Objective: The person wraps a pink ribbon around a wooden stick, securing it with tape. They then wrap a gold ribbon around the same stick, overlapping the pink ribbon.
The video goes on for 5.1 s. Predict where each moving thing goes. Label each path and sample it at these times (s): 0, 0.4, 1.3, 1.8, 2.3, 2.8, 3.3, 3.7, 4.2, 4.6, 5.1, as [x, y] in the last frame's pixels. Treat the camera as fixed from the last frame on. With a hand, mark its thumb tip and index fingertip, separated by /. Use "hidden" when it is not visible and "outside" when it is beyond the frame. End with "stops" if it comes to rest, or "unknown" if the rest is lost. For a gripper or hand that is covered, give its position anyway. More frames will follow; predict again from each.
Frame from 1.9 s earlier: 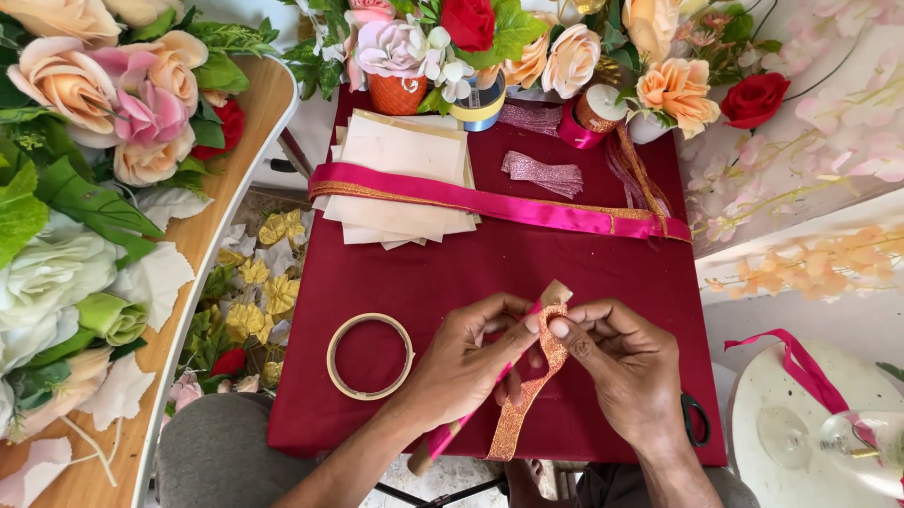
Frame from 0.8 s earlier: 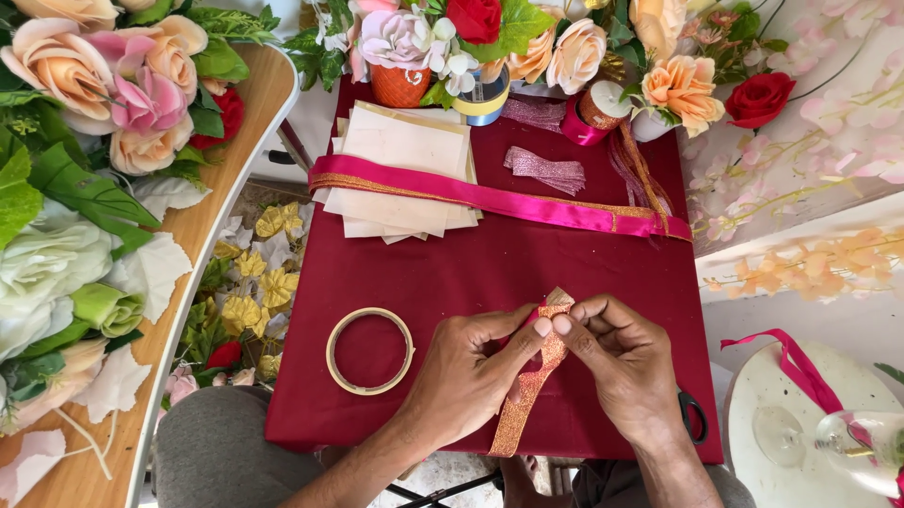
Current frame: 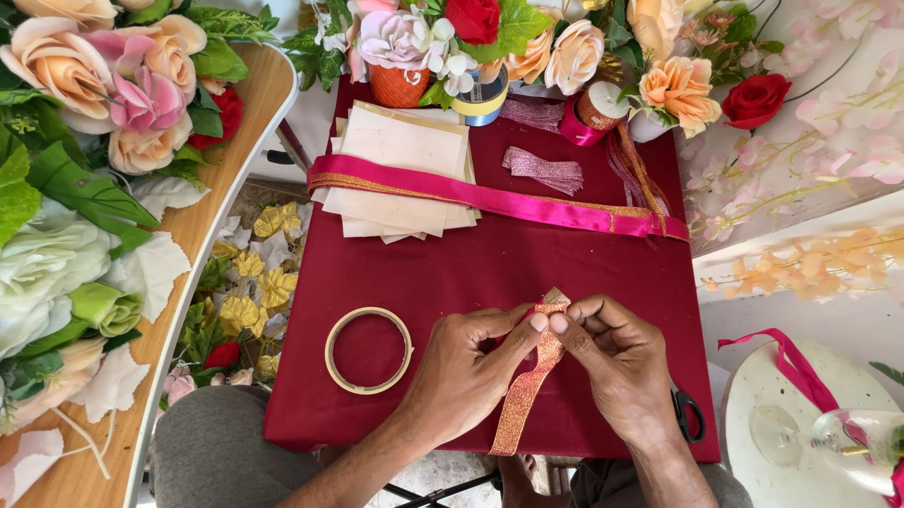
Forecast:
wooden stick wrapped in pink ribbon: [537, 316] [537, 316] [536, 317] [536, 317] [516, 316] [486, 364] [495, 372] [500, 374] [501, 378] [495, 372] [488, 363]
gold glitter ribbon: [527, 382] [525, 383] [524, 384] [525, 384] [520, 379] [521, 386] [529, 391] [533, 392] [536, 397] [541, 403] [519, 387]
small piece of tape: hidden hidden hidden hidden hidden hidden hidden hidden outside outside [561, 341]
left hand: [546, 322]/[561, 304] [547, 322]/[562, 302] [547, 323]/[561, 306] [546, 324]/[558, 303] [530, 322]/[539, 303] [516, 338]/[520, 322] [530, 341]/[530, 324] [533, 345]/[534, 324] [533, 352]/[537, 331] [559, 366]/[565, 341] [549, 356]/[556, 342]
right hand: [554, 322]/[559, 334] [554, 322]/[559, 336] [554, 323]/[559, 335] [553, 322]/[560, 333] [589, 362]/[591, 345] outside outside outside outside outside [571, 337]/[560, 337]

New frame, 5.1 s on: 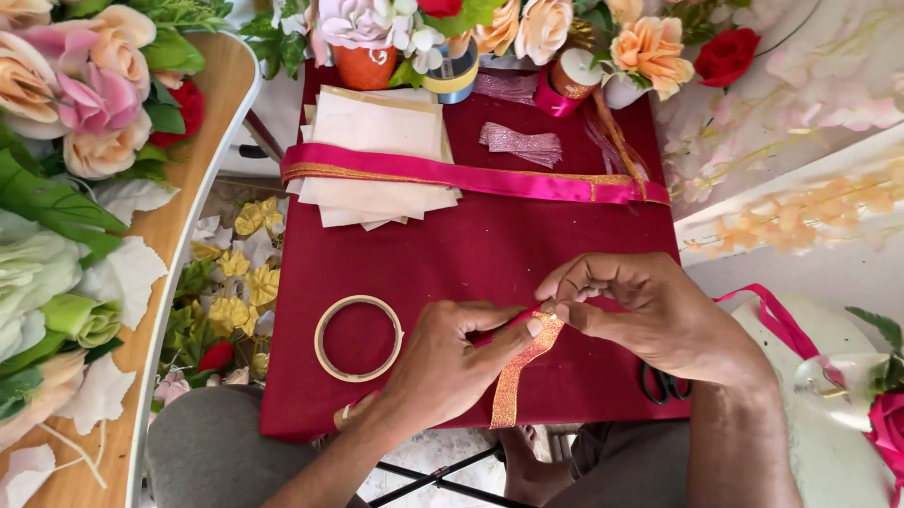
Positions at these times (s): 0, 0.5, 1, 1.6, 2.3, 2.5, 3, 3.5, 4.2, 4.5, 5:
wooden stick wrapped in pink ribbon: [480, 343] [475, 340] [474, 341] [480, 342] [497, 310] [480, 334] [467, 351] [473, 356] [475, 363] [477, 363] [480, 368]
gold glitter ribbon: [513, 364] [503, 363] [500, 364] [504, 369] [510, 360] [512, 349] [518, 343] [529, 344] [530, 346] [531, 346] [538, 346]
small piece of tape: [551, 315] [537, 311] [535, 310] [539, 313] [532, 288] hidden hidden hidden hidden hidden hidden
left hand: [539, 331]/[546, 316] [537, 324]/[540, 336] [536, 323]/[538, 335] [541, 320]/[537, 334] [527, 304]/[540, 298] [509, 282]/[523, 292] [504, 273]/[527, 284] [506, 283]/[514, 290] [503, 283]/[503, 299] [504, 288]/[505, 298] [511, 283]/[523, 300]
right hand: [560, 310]/[549, 311] [542, 311]/[548, 315] [539, 310]/[543, 289] [540, 309]/[532, 300] [540, 315]/[522, 260] [515, 311]/[511, 278] [518, 303]/[520, 292] [521, 303]/[522, 322] [519, 307]/[526, 326] [520, 311]/[522, 317] [526, 306]/[512, 316]

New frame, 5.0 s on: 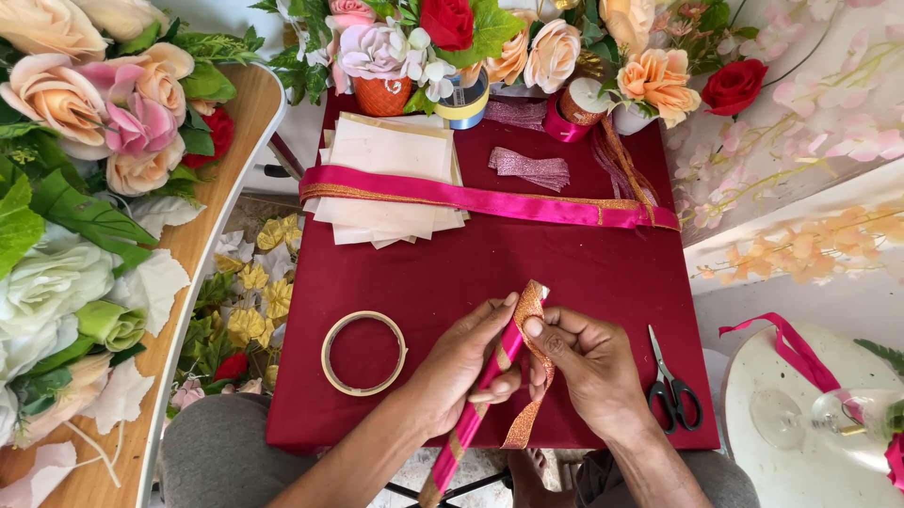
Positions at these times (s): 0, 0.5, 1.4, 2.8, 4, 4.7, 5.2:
wooden stick wrapped in pink ribbon: [483, 387] [505, 371] [489, 368] [503, 372] [501, 352] [503, 359] [506, 364]
gold glitter ribbon: [541, 367] [545, 365] [547, 359] [565, 368] [556, 362] [558, 364] [564, 368]
left hand: [515, 303]/[528, 320] [517, 307]/[517, 379] [504, 287]/[495, 360] [517, 290]/[521, 371] [509, 287]/[497, 357] [513, 292]/[495, 364] [521, 295]/[506, 376]

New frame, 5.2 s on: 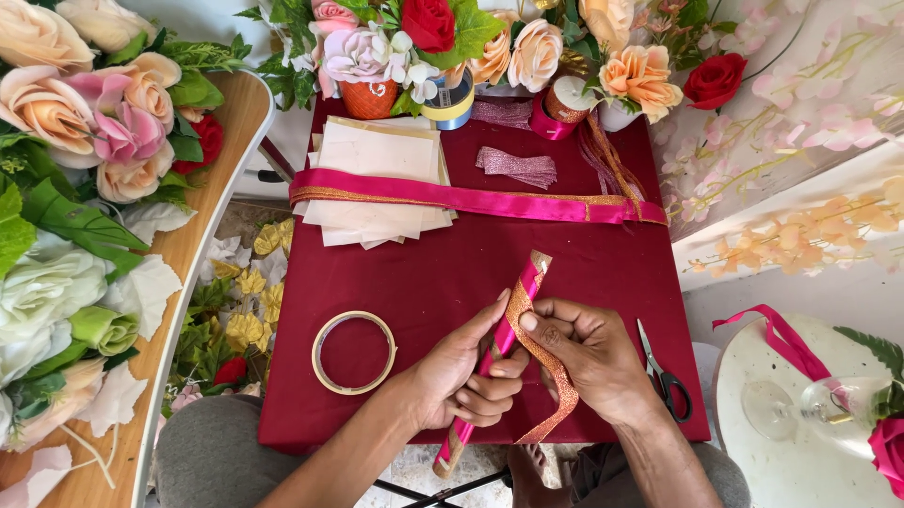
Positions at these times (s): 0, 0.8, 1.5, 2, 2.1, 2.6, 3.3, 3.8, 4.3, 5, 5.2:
wooden stick wrapped in pink ribbon: [493, 361] [489, 341] [493, 347] [494, 349] [494, 350] [504, 344] [488, 332] [492, 339] [496, 344] [505, 334] [506, 333]
gold glitter ribbon: [551, 364] [540, 357] [542, 358] [539, 359] [539, 359] [543, 358] [534, 354] [532, 357] [533, 356] stops
left hand: [506, 293]/[493, 373] [496, 286]/[480, 353] [500, 289]/[483, 359] [499, 295]/[478, 362] [499, 296]/[478, 364] [510, 302]/[497, 372] [490, 283]/[480, 352] [495, 290]/[478, 360] [499, 297]/[480, 366] [507, 299]/[490, 367] [505, 297]/[488, 366]

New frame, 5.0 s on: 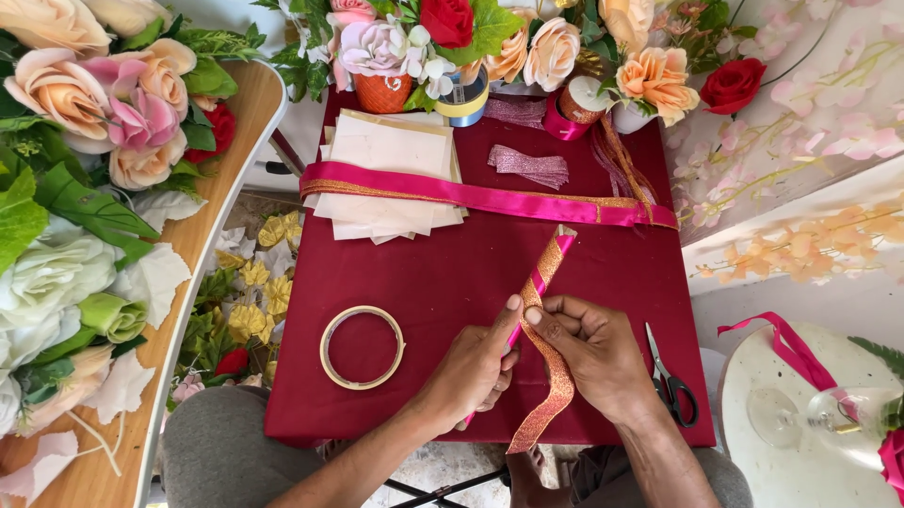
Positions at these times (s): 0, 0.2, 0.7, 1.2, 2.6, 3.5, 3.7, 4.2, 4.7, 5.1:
wooden stick wrapped in pink ribbon: [514, 332] [515, 330] [502, 318] [507, 325] [515, 320] [516, 315] [516, 315] [526, 307] [524, 307] [513, 299]
gold glitter ribbon: [548, 353] [547, 352] [538, 344] [538, 351] [537, 349] [532, 343] [531, 343] [535, 338] [531, 338] [526, 330]
left hand: [517, 296]/[497, 364] [515, 294]/[496, 363] [502, 281]/[489, 350] [507, 289]/[485, 356] [511, 292]/[492, 357] [510, 289]/[489, 356] [510, 289]/[487, 356] [510, 291]/[510, 369] [510, 294]/[493, 359] [505, 281]/[486, 347]
right hand: [530, 318]/[516, 315] [527, 321]/[515, 312] [524, 320]/[527, 336] [521, 326]/[522, 337] [524, 323]/[515, 315] [524, 328]/[523, 331] [525, 330]/[519, 316] [526, 320]/[515, 324] [523, 323]/[513, 319] [524, 321]/[521, 337]

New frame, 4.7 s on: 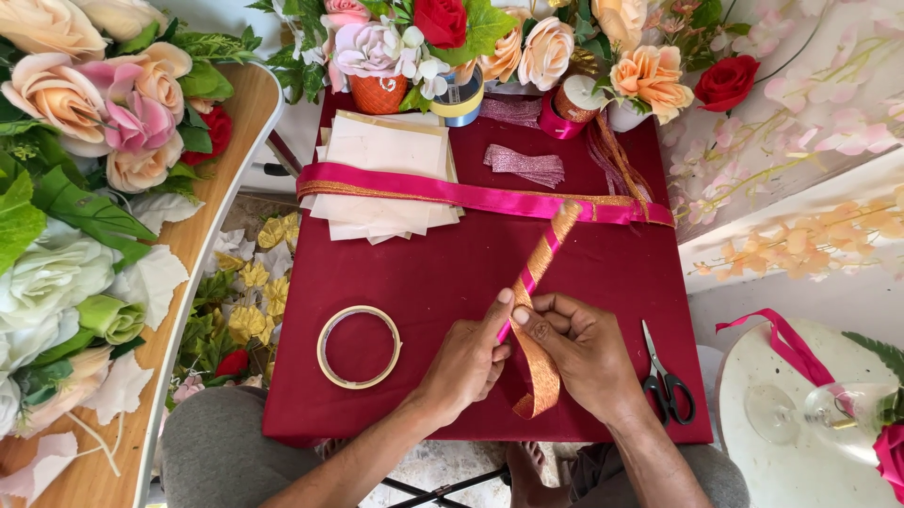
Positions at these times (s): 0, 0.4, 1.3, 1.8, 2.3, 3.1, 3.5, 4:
wooden stick wrapped in pink ribbon: [518, 305] [507, 297] [518, 300] [521, 298] [508, 286] [520, 293] stops
gold glitter ribbon: [525, 336] [521, 328] [520, 332] [524, 334] [514, 320] [516, 319] [521, 311] [518, 306]
left hand: [504, 292]/[488, 357] [499, 279]/[481, 345] [509, 287]/[499, 364] [510, 294]/[490, 360] [496, 278]/[479, 344] [504, 287]/[481, 353] [503, 286]/[509, 366] [503, 290]/[484, 355]
right hand: [517, 321]/[508, 317] [518, 319]/[516, 335] [517, 326]/[502, 319] [518, 319]/[508, 320] [515, 320]/[511, 333] [516, 331]/[500, 315] stops

